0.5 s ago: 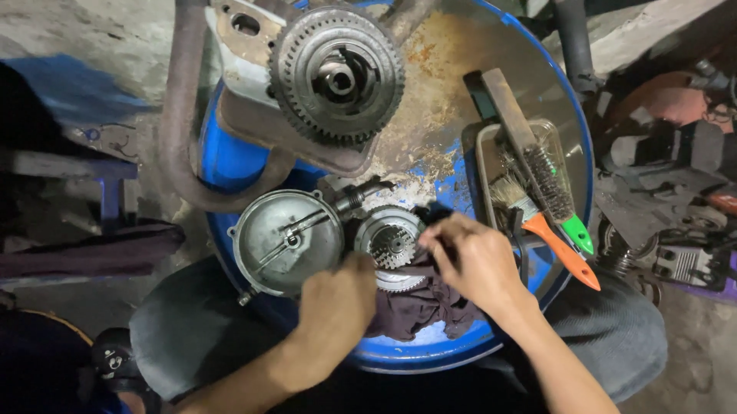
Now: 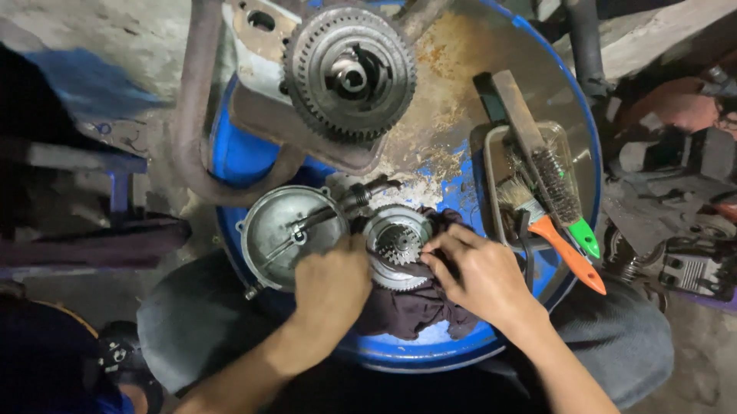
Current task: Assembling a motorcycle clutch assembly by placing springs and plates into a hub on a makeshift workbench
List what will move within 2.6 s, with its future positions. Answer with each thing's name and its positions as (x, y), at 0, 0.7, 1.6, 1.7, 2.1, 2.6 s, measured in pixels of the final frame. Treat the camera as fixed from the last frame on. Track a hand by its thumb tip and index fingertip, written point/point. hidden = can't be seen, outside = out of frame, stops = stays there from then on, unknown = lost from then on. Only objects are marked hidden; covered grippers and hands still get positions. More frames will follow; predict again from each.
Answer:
left hand: (356, 258)/(357, 254) (375, 283)/(378, 265) (386, 268)/(385, 261) (384, 270)/(384, 277) (361, 263)/(377, 235) (370, 266)/(378, 247)
right hand: (426, 259)/(430, 255) (427, 260)/(430, 251) (449, 232)/(450, 226) (444, 226)/(452, 225) (433, 245)/(435, 239) (448, 234)/(437, 236)

